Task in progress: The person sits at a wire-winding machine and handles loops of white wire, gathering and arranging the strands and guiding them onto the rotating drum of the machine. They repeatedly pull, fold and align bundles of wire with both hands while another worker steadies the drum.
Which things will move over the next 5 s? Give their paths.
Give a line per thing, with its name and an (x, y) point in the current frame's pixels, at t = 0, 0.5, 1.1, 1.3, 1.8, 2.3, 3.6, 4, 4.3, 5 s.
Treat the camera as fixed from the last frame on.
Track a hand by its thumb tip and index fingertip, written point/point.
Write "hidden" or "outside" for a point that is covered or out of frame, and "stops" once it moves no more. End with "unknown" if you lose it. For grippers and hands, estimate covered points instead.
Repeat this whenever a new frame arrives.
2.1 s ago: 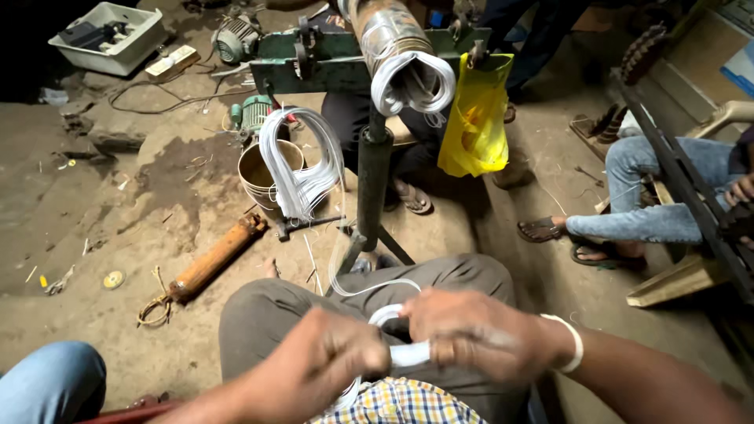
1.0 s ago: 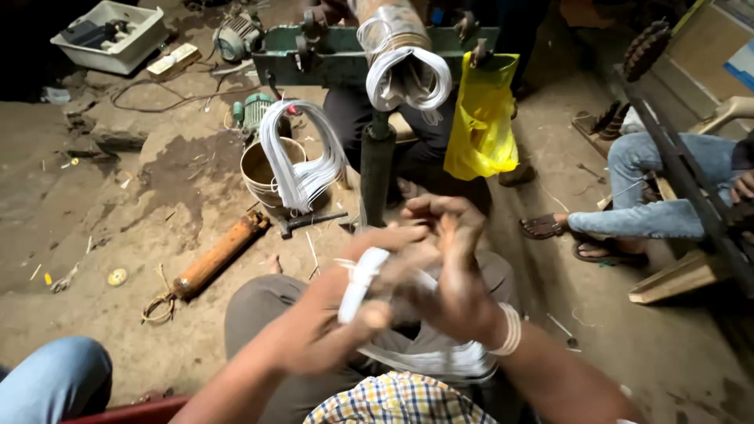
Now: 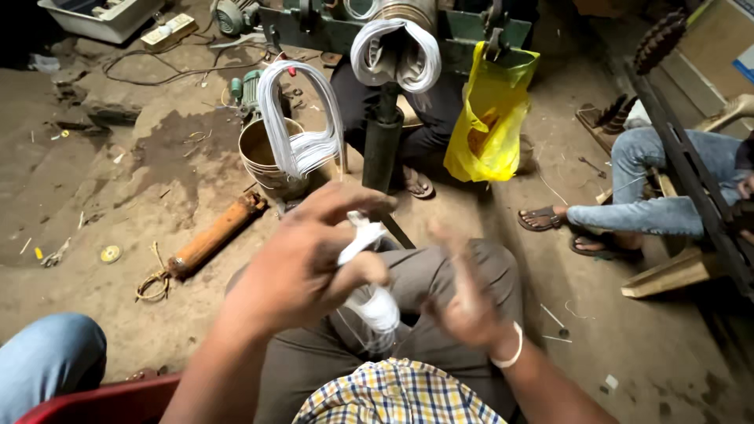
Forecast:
white wire coil: (370, 283) (379, 291) (389, 282) (378, 273) (335, 239) (375, 273) (425, 220) (421, 234) (407, 262) (360, 284)
left hand: (388, 276)/(377, 251) (374, 204)/(370, 197) (362, 215)/(365, 222) (339, 209)/(344, 219) (250, 182)/(262, 197) (373, 185)/(371, 181) (414, 232)/(412, 242) (364, 294)/(365, 301) (390, 264)/(380, 235) (347, 222)/(356, 220)
right hand: (436, 279)/(435, 230) (389, 219)/(369, 219) (383, 226)/(382, 236) (377, 232)/(383, 247) (385, 249)/(393, 259) (424, 235)/(406, 200) (480, 149)/(463, 165) (514, 121)/(499, 138) (441, 175)/(435, 178) (385, 244)/(389, 261)

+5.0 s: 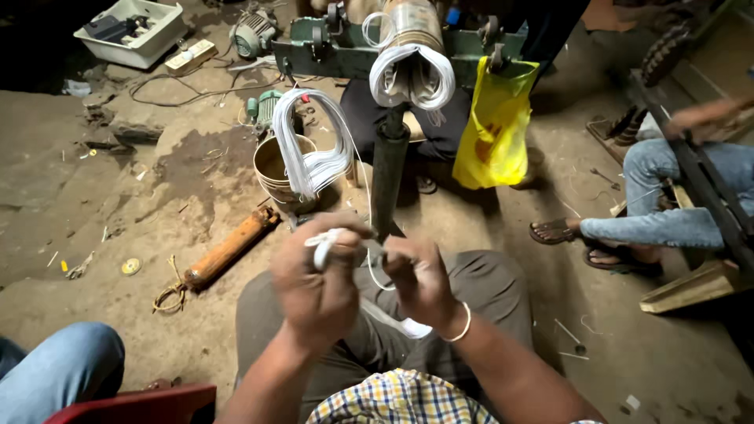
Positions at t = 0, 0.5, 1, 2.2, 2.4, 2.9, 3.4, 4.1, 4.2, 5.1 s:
white wire coil: (368, 294) (336, 259) (412, 296) (408, 293) (408, 296) (442, 248) (415, 308) (401, 335) (411, 340) (423, 404)
left hand: (355, 233)/(364, 232) (267, 188)/(293, 194) (424, 252)/(418, 243) (407, 253)/(416, 243) (415, 272)/(421, 270) (392, 266)/(395, 277) (413, 281)/(424, 278) (398, 329)/(405, 324) (403, 350)/(406, 344) (411, 421)/(407, 414)
right hand: (392, 255)/(397, 273) (404, 261)/(409, 282) (444, 228)/(428, 221) (450, 247)/(438, 249) (450, 258)/(450, 238) (536, 193)/(517, 199) (451, 255)/(443, 241) (442, 319)/(438, 311) (445, 331)/(442, 328) (465, 413)/(457, 408)

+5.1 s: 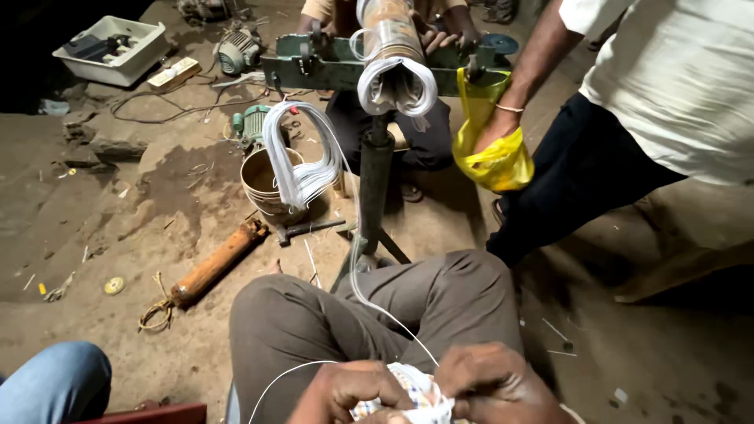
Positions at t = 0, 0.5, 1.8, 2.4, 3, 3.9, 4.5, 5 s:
white wire coil: (418, 403) (423, 396) (406, 296) (383, 269) (403, 252) (408, 250) (420, 243) (416, 245)
left hand: (407, 420)/(402, 414) (421, 404)/(407, 399) (412, 290)/(402, 287) (392, 227)/(391, 231) (377, 136)/(376, 129) (377, 165)/(387, 122) (389, 167)/(392, 134) (392, 165)/(388, 148)
right hand: (459, 409)/(451, 405) (445, 375)/(450, 375) (428, 295)/(421, 280) (407, 237)/(397, 234) (401, 194)/(403, 158) (406, 152)/(410, 119) (427, 156)/(421, 125) (426, 172)/(428, 142)

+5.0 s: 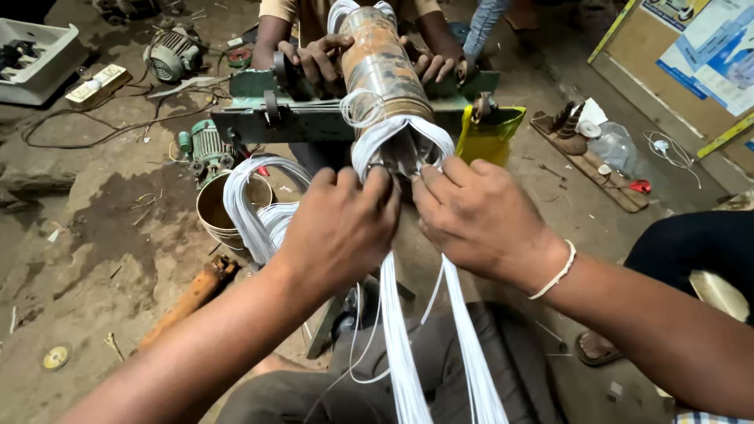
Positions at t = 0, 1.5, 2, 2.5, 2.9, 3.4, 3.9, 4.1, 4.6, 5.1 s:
white wire coil: (426, 312) (421, 293) (415, 284) (411, 250) (405, 231) (407, 228) (403, 208) (402, 187) (402, 180) (389, 174)
left hand: (386, 217)/(379, 197) (376, 236)/(370, 205) (365, 257)/(377, 215) (366, 226)/(370, 201) (360, 217)/(361, 197) (367, 243)/(378, 205) (368, 210)/(371, 187) (373, 224)/(374, 205) (374, 230)/(379, 195) (368, 212)/(379, 183)
right hand: (427, 223)/(426, 188) (435, 233)/(418, 196) (439, 257)/(420, 218) (438, 222)/(415, 192) (435, 207)/(414, 182) (451, 242)/(428, 208) (444, 226)/(423, 192) (436, 226)/(420, 187) (436, 222)/(423, 190) (421, 198)/(402, 178)

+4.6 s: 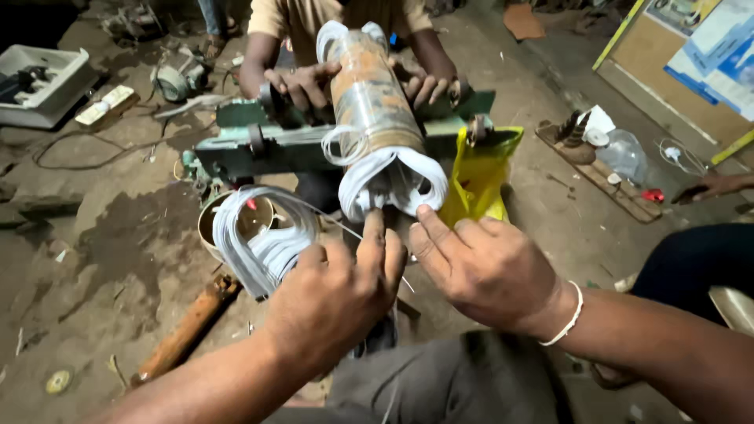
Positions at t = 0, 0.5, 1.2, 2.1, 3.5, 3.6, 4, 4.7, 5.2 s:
left hand: (369, 259)/(374, 222) (364, 239)/(375, 208) (362, 212)/(367, 204) (340, 277)/(388, 243) (364, 267)/(384, 218) (366, 260)/(383, 219) (372, 233)/(377, 215) (341, 222)/(350, 213) (226, 147)/(221, 150)
right hand: (434, 250)/(420, 217) (418, 225)/(398, 204) (416, 202)/(406, 200) (369, 310)/(367, 275) (395, 248)/(377, 231) (402, 239)/(390, 224) (388, 215)/(385, 204) (411, 312)/(400, 317) (429, 312)/(417, 310)

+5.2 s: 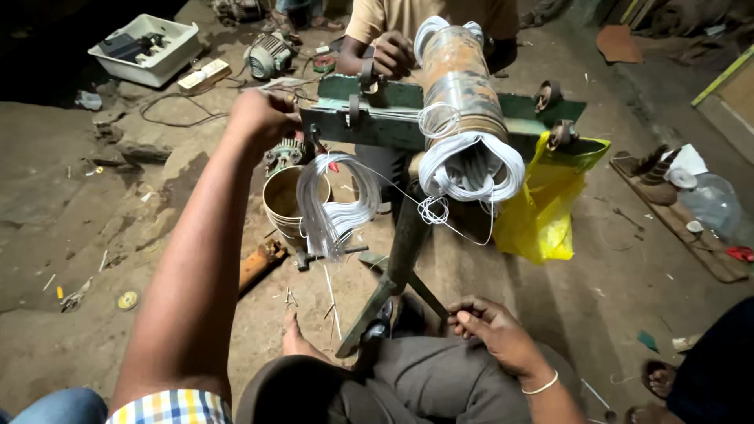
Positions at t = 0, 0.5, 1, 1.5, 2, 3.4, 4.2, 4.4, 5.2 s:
thin rod tool with dark handle: hidden hidden (581, 259) (520, 217) (518, 187) hidden (491, 209) hidden hidden
left hand: (304, 122)/(299, 124) (228, 57)/(223, 40) (459, 313)/(461, 286) (476, 173)/(473, 147) (508, 188)/(449, 148) (500, 201)/(448, 150) (462, 188)/(435, 133) (459, 181)/(435, 128) (453, 198)/(462, 118)
right hand: (462, 316)/(450, 311) (454, 320)/(444, 312) (525, 283)/(517, 263) (541, 285)/(524, 215) (541, 230)/(536, 179) (517, 201)/(528, 200) (496, 213)/(494, 193) (483, 189)/(485, 183) (462, 43)/(424, 51)

